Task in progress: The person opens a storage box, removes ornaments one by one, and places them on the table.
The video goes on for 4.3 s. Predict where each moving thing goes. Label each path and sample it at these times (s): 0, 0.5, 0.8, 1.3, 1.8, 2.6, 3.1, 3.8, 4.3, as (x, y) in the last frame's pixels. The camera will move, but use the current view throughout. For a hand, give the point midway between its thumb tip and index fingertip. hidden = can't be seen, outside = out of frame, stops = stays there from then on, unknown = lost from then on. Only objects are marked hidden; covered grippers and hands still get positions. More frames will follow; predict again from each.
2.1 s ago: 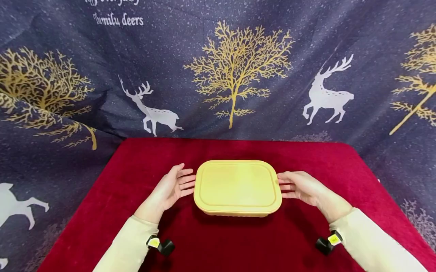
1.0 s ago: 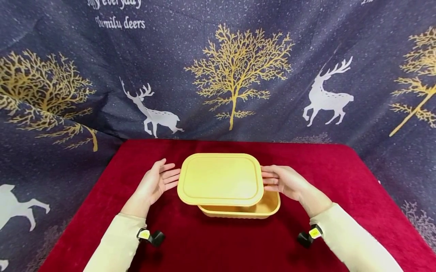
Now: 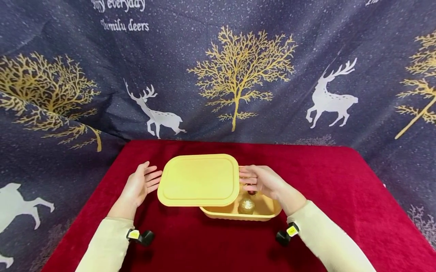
yellow plastic lid: (200, 180) (188, 181) (182, 182) (173, 183) (163, 182) (155, 185) (156, 189) stops
left hand: (150, 164) (141, 167) (137, 168) (130, 169) (125, 169) (120, 170) (120, 175) (134, 172) (162, 174)
right hand: (241, 169) (229, 170) (221, 171) (210, 172) (198, 170) (180, 178) (173, 183) (188, 185) (204, 190)

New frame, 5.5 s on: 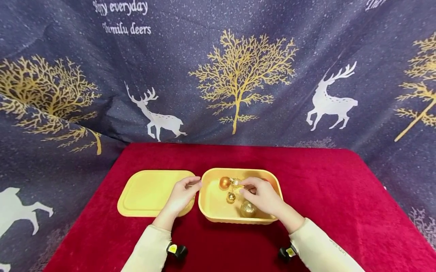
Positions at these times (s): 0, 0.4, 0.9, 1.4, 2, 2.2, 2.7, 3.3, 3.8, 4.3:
large shiny red ornament: (264, 187) (264, 187) (264, 187) (261, 188) (261, 188) (260, 188) (260, 187) (261, 184) (263, 180) (269, 177)
right hand: (240, 189) (250, 187) (257, 188) (259, 188) (261, 188) (259, 191) (257, 187) (258, 184) (260, 181) (267, 177)

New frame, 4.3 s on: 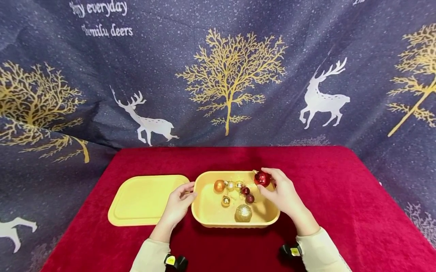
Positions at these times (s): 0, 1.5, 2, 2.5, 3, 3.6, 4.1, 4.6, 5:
large shiny red ornament: (262, 178) (279, 172) (287, 171) (289, 173) (290, 176) (288, 180) (289, 181) (295, 185) hidden
right hand: (260, 178) (279, 173) (287, 172) (289, 174) (291, 178) (289, 183) (289, 181) stops

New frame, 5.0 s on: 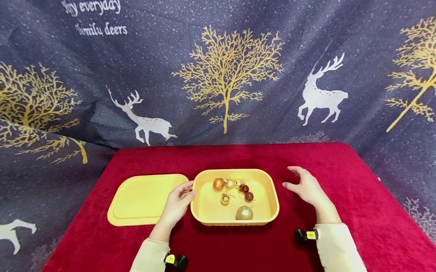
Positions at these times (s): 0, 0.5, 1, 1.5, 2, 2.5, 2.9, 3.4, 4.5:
right hand: (286, 176) (282, 176) (275, 176) (263, 180) (254, 184) (246, 191) (244, 195) stops

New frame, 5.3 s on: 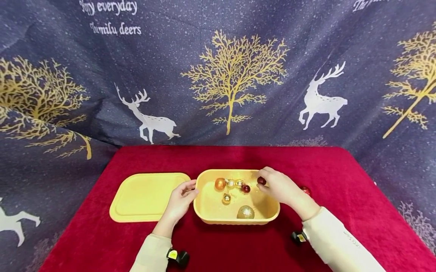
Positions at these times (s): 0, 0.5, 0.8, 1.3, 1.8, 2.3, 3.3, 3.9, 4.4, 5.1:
small matte burgundy ornament: (262, 181) (270, 175) (276, 173) (281, 175) (281, 182) (279, 184) (280, 183) hidden hidden hidden
right hand: (257, 182) (265, 175) (270, 174) (275, 176) (277, 181) (275, 185) (276, 182) (276, 178) (271, 176) (256, 179)

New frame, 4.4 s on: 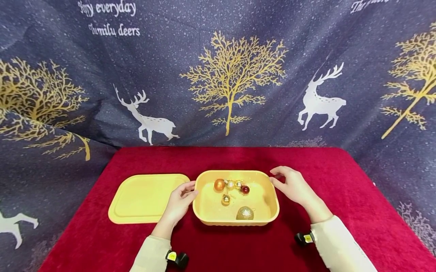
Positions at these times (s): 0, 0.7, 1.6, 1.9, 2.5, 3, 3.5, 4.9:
small shiny dark red ornament: (245, 190) (245, 190) (245, 190) (245, 190) (247, 191) (247, 189) (249, 183) (270, 177)
right hand: (271, 177) (255, 180) (244, 190) (245, 192) (247, 194) (244, 191) (246, 185) (269, 178)

